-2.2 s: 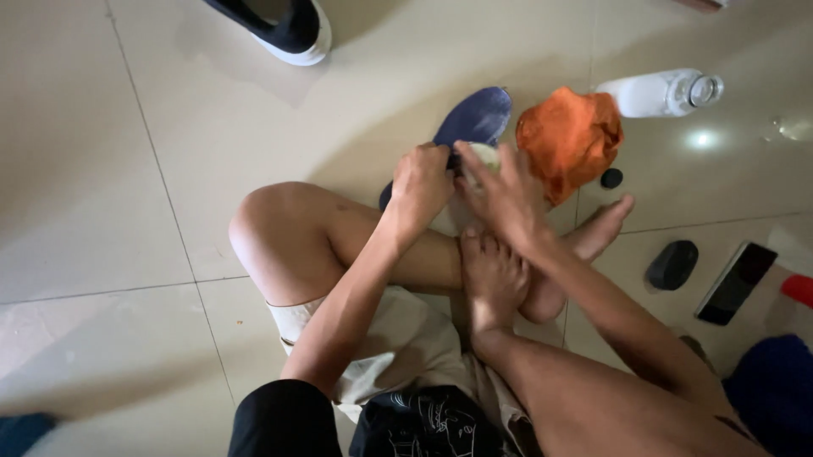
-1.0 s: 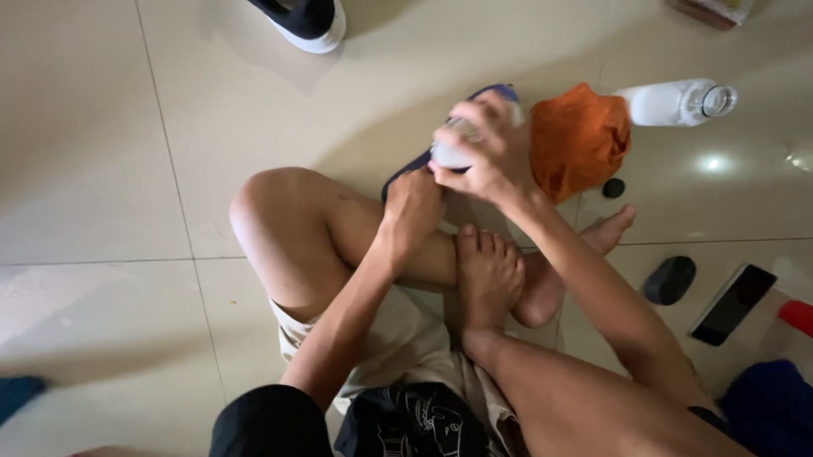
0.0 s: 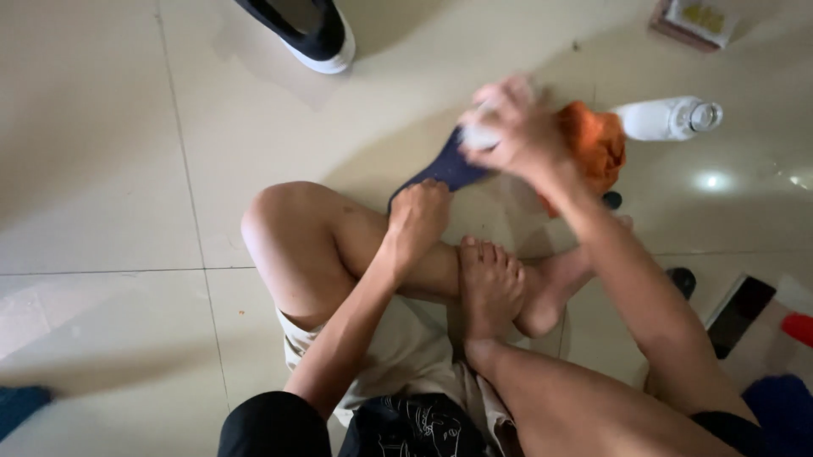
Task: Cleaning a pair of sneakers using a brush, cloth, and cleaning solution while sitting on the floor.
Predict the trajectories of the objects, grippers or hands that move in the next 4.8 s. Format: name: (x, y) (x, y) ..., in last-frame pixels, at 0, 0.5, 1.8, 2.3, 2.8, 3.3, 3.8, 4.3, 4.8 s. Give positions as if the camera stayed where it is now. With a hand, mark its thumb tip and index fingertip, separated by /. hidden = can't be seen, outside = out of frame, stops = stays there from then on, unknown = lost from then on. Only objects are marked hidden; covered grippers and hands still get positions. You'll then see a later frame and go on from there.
white scrub brush: (497, 114) (512, 94) (460, 159) (478, 148) (472, 166) (453, 184) (485, 163) (542, 120) (565, 82)
blue shoe insole: (455, 164) (460, 158) (449, 154) (435, 179) (432, 177) (456, 148) (452, 157) stops
left hand: (447, 194)/(441, 196) (442, 196)/(444, 198) (444, 213)/(440, 202) (418, 210)/(400, 181) (418, 203)/(399, 184) (412, 199)/(397, 182) (423, 203)/(398, 181) stops
right hand: (465, 142)/(470, 116) (475, 120)/(487, 90) (441, 176)/(441, 159) (454, 171)/(457, 145) (455, 172)/(452, 171) (434, 208)/(432, 184) (457, 199)/(450, 172) (500, 148)/(508, 120) (514, 107)/(515, 85)

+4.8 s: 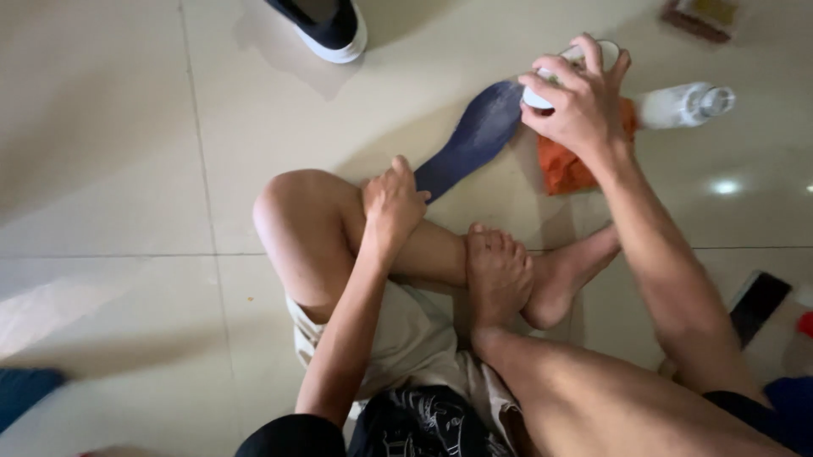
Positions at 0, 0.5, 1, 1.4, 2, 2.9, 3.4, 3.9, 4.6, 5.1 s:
white scrub brush: (569, 76) (618, 41) (514, 75) (469, 144) (506, 108) (480, 131) (539, 84) (570, 72) (489, 144) (507, 127)
blue shoe insole: (462, 151) (463, 149) (461, 151) (440, 163) (458, 152) (469, 131) (476, 137) (476, 133) (477, 115) (467, 120)
left hand: (427, 195)/(405, 180) (428, 194)/(406, 178) (427, 193)/(404, 177) (426, 195)/(403, 178) (430, 193)/(405, 175) (442, 186)/(433, 160) (445, 183)/(432, 165) (447, 184)/(433, 161) (449, 185)/(438, 139) (451, 179)/(430, 137)
right hand: (519, 101)/(520, 79) (562, 69)/(569, 48) (489, 103)/(479, 78) (445, 173)/(435, 157) (468, 130)/(472, 122) (450, 160)/(449, 141) (494, 109)/(505, 87) (524, 98)/(526, 76) (466, 174)/(464, 149) (479, 150)/(478, 128)

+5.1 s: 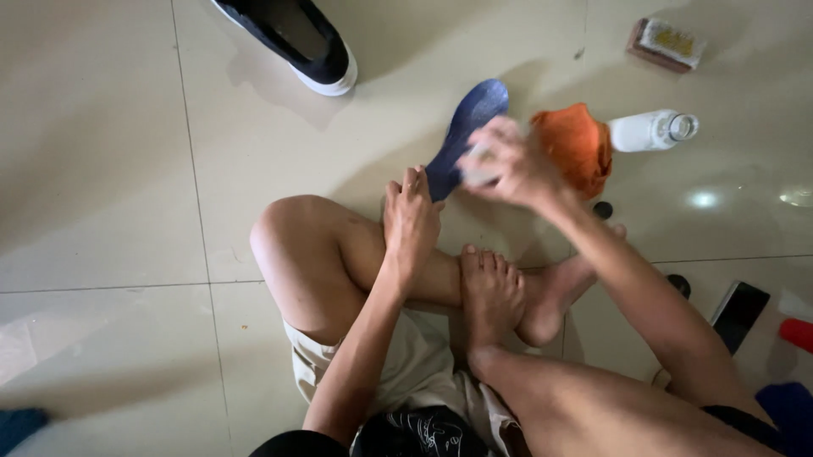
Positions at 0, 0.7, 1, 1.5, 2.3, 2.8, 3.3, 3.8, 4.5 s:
white scrub brush: (492, 156) (554, 73) (475, 136) (476, 140) (471, 143) (463, 153) (466, 143) (477, 115) (450, 154)
blue shoe insole: (453, 150) (456, 152) (449, 151) (446, 154) (445, 160) (443, 161) (446, 163) (451, 161) (442, 162)
right hand: (467, 178)/(465, 158) (509, 96)/(515, 79) (447, 170)/(441, 153) (437, 174)/(438, 140) (432, 175)/(468, 116) (430, 181)/(461, 122) (428, 173)/(460, 118) (443, 148)/(469, 97) (436, 173)/(446, 119)

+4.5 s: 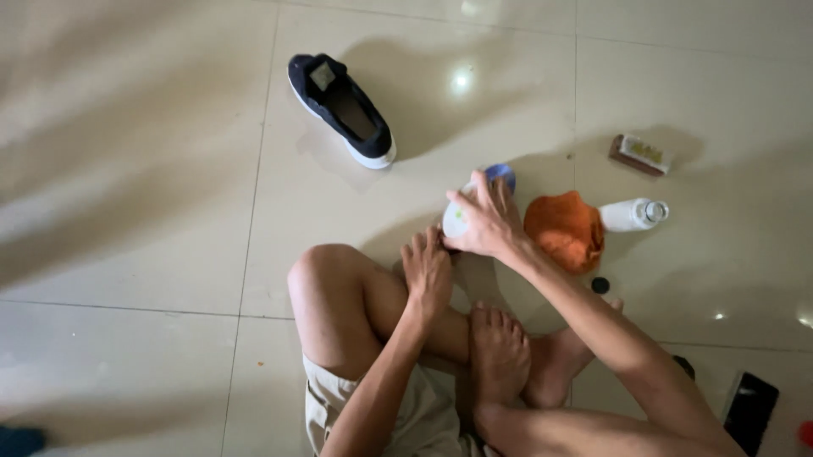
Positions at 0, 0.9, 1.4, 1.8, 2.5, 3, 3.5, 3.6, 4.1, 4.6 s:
white scrub brush: (466, 212) (484, 218) (477, 220) (492, 201) (544, 152) (554, 158) (532, 159) (552, 147) (522, 165) (485, 228)
blue shoe insole: (457, 225) (461, 231) (457, 229) (462, 234) (476, 219) (477, 222) (477, 222) (480, 220) (478, 220) (471, 214)
right hand: (454, 228)/(465, 184) (463, 224)/(480, 194) (459, 229)/(478, 196) (457, 223)/(479, 175) (507, 177)/(533, 143) (522, 175)/(547, 145) (505, 178)/(524, 149) (513, 166)/(539, 138) (498, 181)/(512, 155) (461, 246)/(472, 207)

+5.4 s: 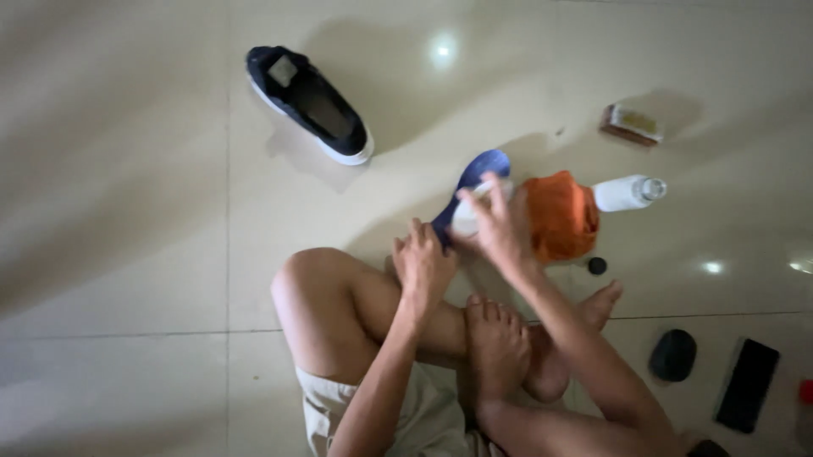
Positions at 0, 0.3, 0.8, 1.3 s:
white scrub brush: (479, 208) (503, 199) (470, 214) (467, 204)
right hand: (456, 228)/(465, 191) (473, 219)/(491, 184) (440, 230)/(459, 196) (448, 204)/(462, 183)

